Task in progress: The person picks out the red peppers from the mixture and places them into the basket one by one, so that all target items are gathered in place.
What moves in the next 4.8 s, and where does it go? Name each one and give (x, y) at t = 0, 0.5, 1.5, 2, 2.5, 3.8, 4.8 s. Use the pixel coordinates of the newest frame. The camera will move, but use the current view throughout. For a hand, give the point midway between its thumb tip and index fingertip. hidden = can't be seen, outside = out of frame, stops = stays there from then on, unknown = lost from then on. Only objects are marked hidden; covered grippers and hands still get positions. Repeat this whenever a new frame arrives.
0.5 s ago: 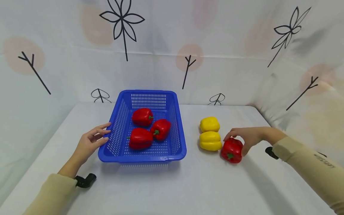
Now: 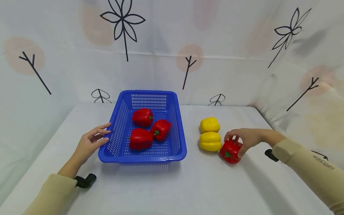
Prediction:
red bell pepper: (231, 152) (234, 146) (216, 123) (205, 115) (190, 108) (158, 104) (156, 111)
right hand: (237, 150) (242, 144) (225, 120) (215, 113) (200, 105) (167, 99) (164, 108)

